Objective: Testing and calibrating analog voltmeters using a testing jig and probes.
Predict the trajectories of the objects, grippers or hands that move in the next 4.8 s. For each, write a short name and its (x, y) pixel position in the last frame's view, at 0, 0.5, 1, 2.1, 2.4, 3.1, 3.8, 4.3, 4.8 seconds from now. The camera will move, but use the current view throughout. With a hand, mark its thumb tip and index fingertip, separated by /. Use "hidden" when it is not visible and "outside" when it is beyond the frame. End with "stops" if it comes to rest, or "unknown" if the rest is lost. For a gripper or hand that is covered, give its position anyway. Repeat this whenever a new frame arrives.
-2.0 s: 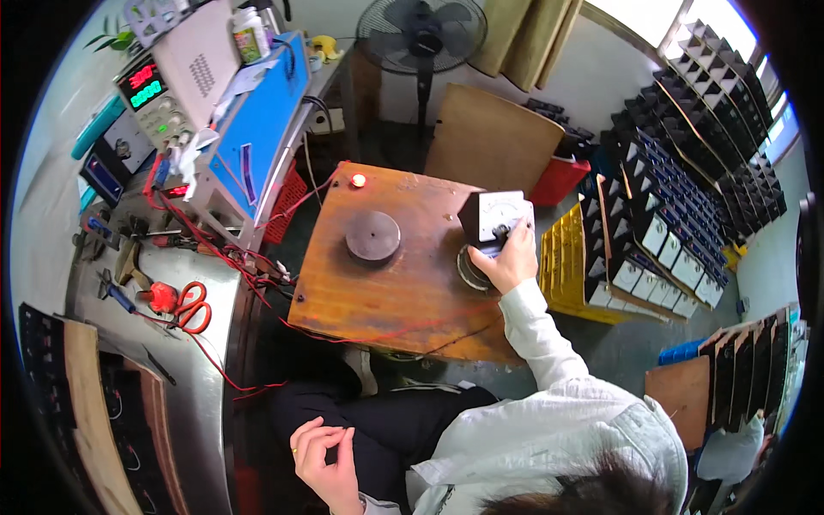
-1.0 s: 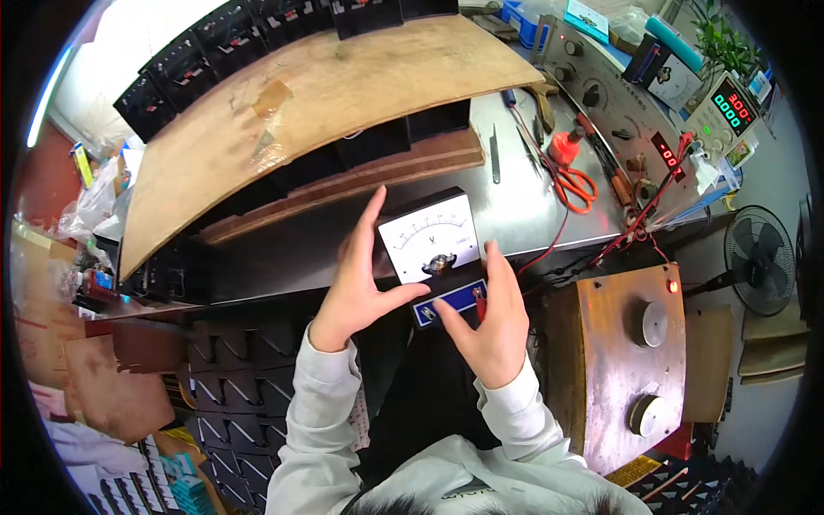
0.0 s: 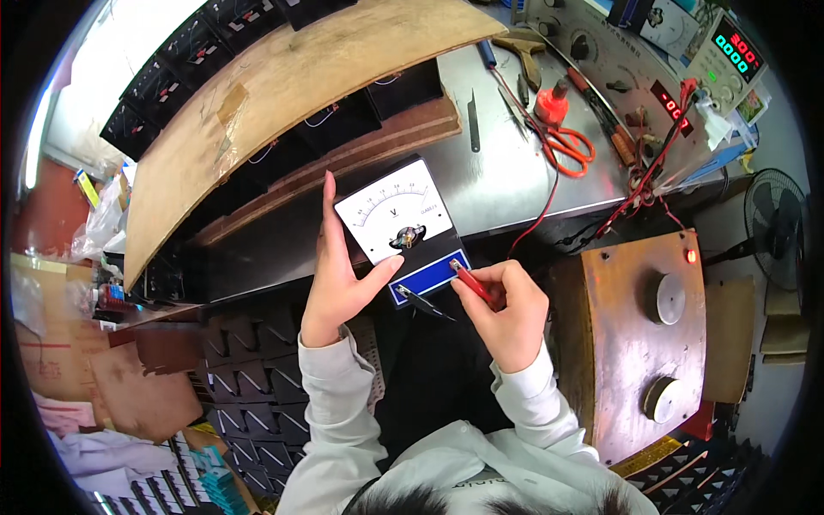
analog voltmeter with white dial and black case: (402, 229) (404, 235) (422, 228) (197, 328) (216, 325) hidden hidden hidden hidden
red alligator clip test lead: (474, 285) (499, 311) (470, 368) (502, 340) (529, 332) hidden hidden hidden hidden
black alligator clip test lead: (420, 303) (419, 308) (445, 358) (483, 337) (512, 329) hidden hidden hidden hidden
left hand: (397, 259)/(331, 170) (397, 266)/(332, 173) (416, 262)/(351, 172) (185, 327)/(179, 320) (210, 334)/(202, 321) (236, 424)/(198, 407) unknown
right hand: (458, 284)/(479, 280) (476, 321)/(486, 304) (448, 367)/(458, 359) (489, 344)/(493, 333) (511, 332)/(518, 319) (439, 258)/(450, 256) (425, 250)/(443, 246) (418, 263)/(431, 250) (340, 398)/(291, 356)

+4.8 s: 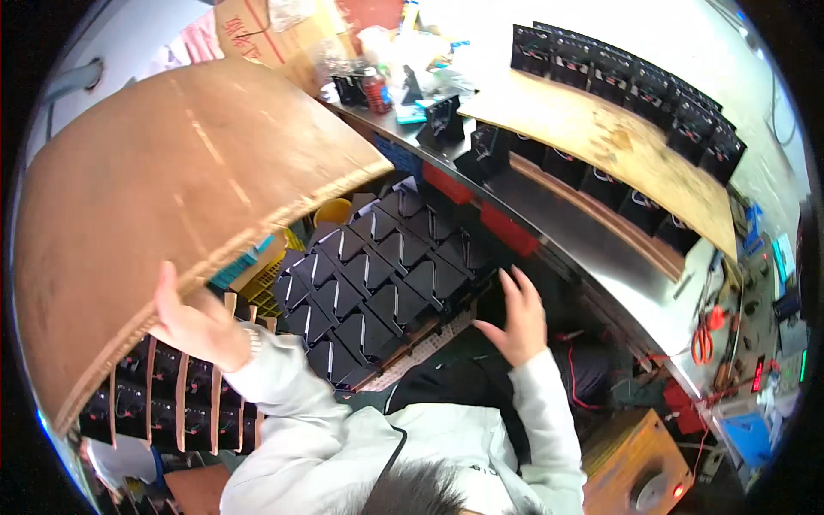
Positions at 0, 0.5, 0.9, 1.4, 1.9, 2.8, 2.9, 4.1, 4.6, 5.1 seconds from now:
analog voltmeter with white dial and black case: hidden (693, 132) (693, 132) (693, 132) (693, 132) hidden hidden (685, 137) (668, 161) (674, 188)
analog voltmeter with white dial and black case: hidden (724, 155) (724, 155) (724, 155) (724, 155) hidden hidden (726, 161) (709, 187) (704, 187)
red alligator clip test lead: hidden hidden hidden hidden hidden hidden hidden (513, 361) (577, 394) (587, 390)
black alligator clip test lead: hidden hidden hidden hidden hidden hidden hidden (506, 351) (577, 380) (587, 361)
brown plywood board: (161, 200) (291, 177) (169, 208) (342, 231) (363, 279) (366, 291) (366, 292) (496, 244) stops
left hand: (180, 283)/(161, 263) (335, 292)/(303, 279) (343, 253)/(305, 217) (264, 334)/(282, 327) (257, 339)/(265, 350) (281, 335)/(283, 340) (280, 335)/(282, 341) (719, 135)/(721, 129) (665, 184)/(682, 150) (658, 221)/(697, 192)
right hand: (478, 326)/(504, 271) (389, 268)/(375, 239) (364, 321)/(380, 256) (412, 290)/(423, 280) (435, 308)/(439, 309) (460, 307)/(466, 314) (467, 310)/(475, 314) (505, 356)/(507, 355) (572, 388)/(581, 385) (581, 387)/(591, 391)

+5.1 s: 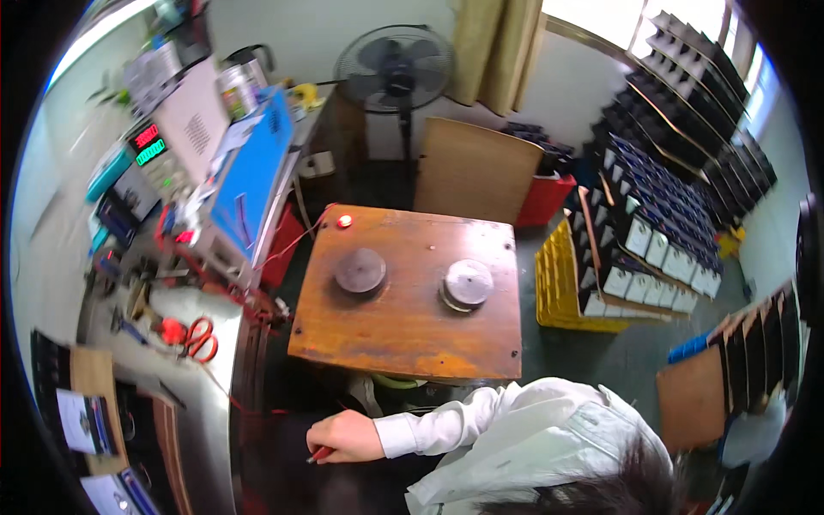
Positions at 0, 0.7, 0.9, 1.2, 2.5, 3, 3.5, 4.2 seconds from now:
analog voltmeter with white dial and black case: (118, 494) (217, 476) (216, 473) (216, 476) (223, 474) (464, 254) (472, 251) (475, 249)
red alligator clip test lead: (321, 454) (284, 483) (288, 489) (271, 473) hidden hidden hidden hidden
black alligator clip test lead: (299, 476) (268, 490) (268, 491) (266, 493) hidden hidden hidden hidden
left hand: (149, 492)/(99, 466) (240, 484)/(185, 478) (240, 482)/(183, 475) (239, 484)/(180, 478) (249, 484)/(193, 474) (353, 461)/(335, 447) (351, 463)/(350, 466) (286, 409)/(283, 418)
right hand: (324, 463)/(319, 450) (279, 489)/(272, 483) (279, 493)/(274, 488) (275, 478)/(262, 473) (277, 494)/(221, 437) (447, 291)/(492, 245) (455, 282)/(505, 241) (459, 283)/(506, 244)

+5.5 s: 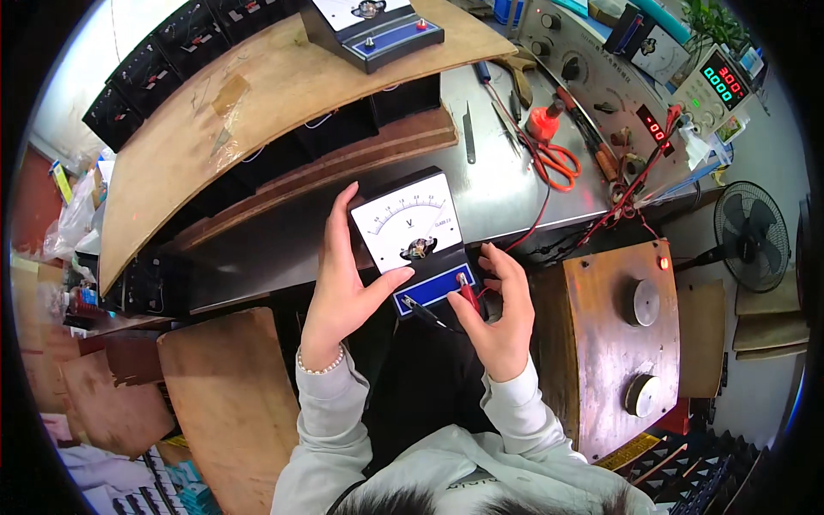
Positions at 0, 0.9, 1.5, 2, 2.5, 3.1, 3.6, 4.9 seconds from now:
analog voltmeter with white dial and black case: (413, 241) (432, 252) (661, 393) (642, 337) (411, 232) (411, 233) (418, 229) (301, 514)
red alligator clip test lead: (467, 295) hidden hidden hidden (467, 281) (468, 289) (480, 281) (496, 296)
black alligator clip test lead: (424, 313) hidden hidden hidden (426, 302) (421, 306) (434, 300) (465, 292)
left hand: (411, 271)/(359, 188) (427, 284)/(385, 201) (502, 338)/(484, 347) (446, 343)/(446, 322) (407, 264)/(341, 173) (405, 264)/(351, 167) (415, 265)/(351, 168) outside
right hand: (452, 299)/(490, 246) (410, 307)/(485, 235) (637, 388)/(668, 412) (602, 346)/(663, 347) (450, 281)/(485, 226) (463, 300)/(485, 266) (471, 287)/(486, 279) (469, 301)/(475, 295)

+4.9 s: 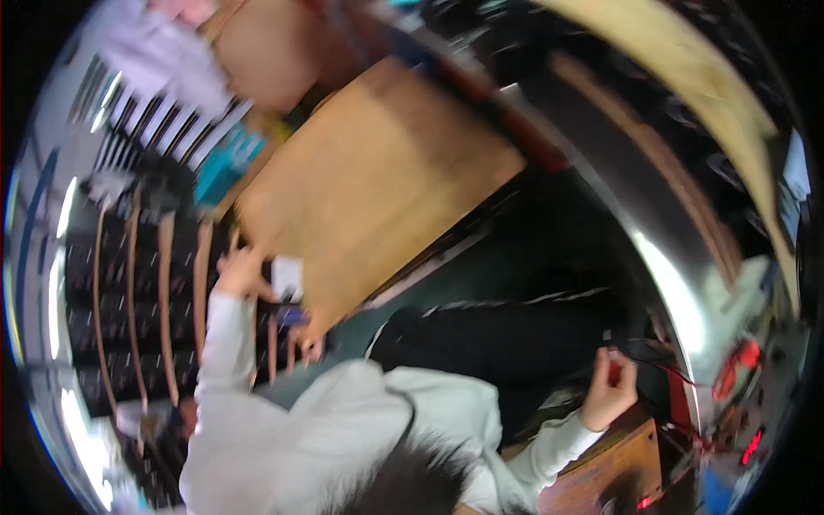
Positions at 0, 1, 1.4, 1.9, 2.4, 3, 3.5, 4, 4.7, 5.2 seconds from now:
analog voltmeter with white dial and black case: hidden (690, 288) (659, 290) (661, 292) (658, 288) (643, 332) outside outside outside outside
red alligator clip test lead: (614, 371) (584, 396) (611, 344) (619, 372) (637, 364) hidden hidden hidden hidden hidden
black alligator clip test lead: (608, 344) (586, 374) (618, 318) (617, 328) (614, 327) hidden hidden hidden hidden hidden
left hand: (270, 298)/(257, 255) (672, 292)/(723, 225) (635, 289)/(687, 223) (643, 297)/(688, 223) (637, 278)/(691, 217) (619, 337)/(678, 299) (562, 415)/(595, 418) (522, 396)/(551, 391) (524, 400)/(554, 394) (525, 384)/(562, 376)
right hand: (602, 350)/(608, 353) (579, 380)/(590, 385) (606, 331)/(621, 340) (610, 353)/(626, 363) (633, 352)/(642, 359) (594, 329)/(666, 361) outside outside outside outside

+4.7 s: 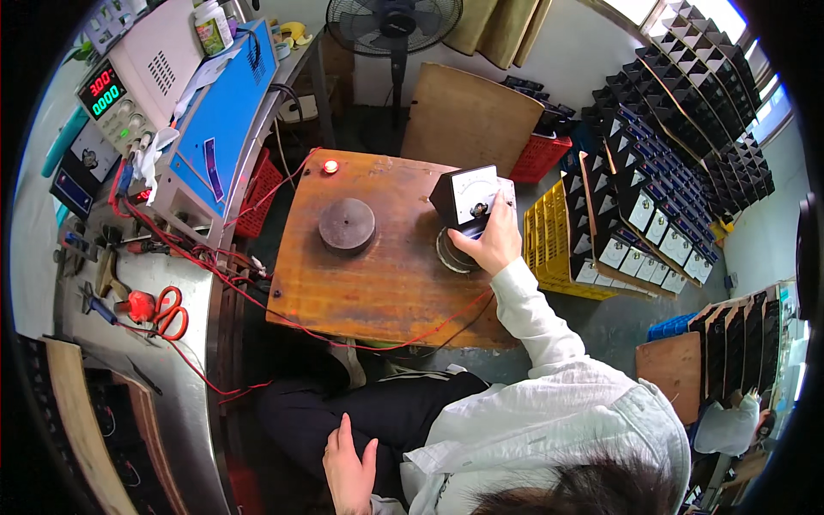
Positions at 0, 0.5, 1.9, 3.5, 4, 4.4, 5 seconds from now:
analog voltmeter with white dial and black case: (467, 200) (481, 193) (208, 473) outside outside hidden hidden
red alligator clip test lead: hidden hidden (255, 447) (297, 444) (303, 433) (298, 458) (303, 464)
black alligator clip test lead: hidden hidden (262, 488) (291, 456) (295, 445) (296, 469) hidden
left hand: (374, 438)/(346, 414) (364, 448)/(329, 428) (234, 484)/(167, 487) outside outside unknown
right hand: (452, 232)/(503, 188) (461, 228)/(501, 185) (263, 452)/(241, 435) (302, 460)/(295, 453) (305, 450)/(300, 441) (301, 469)/(297, 458) (299, 471)/(293, 464)

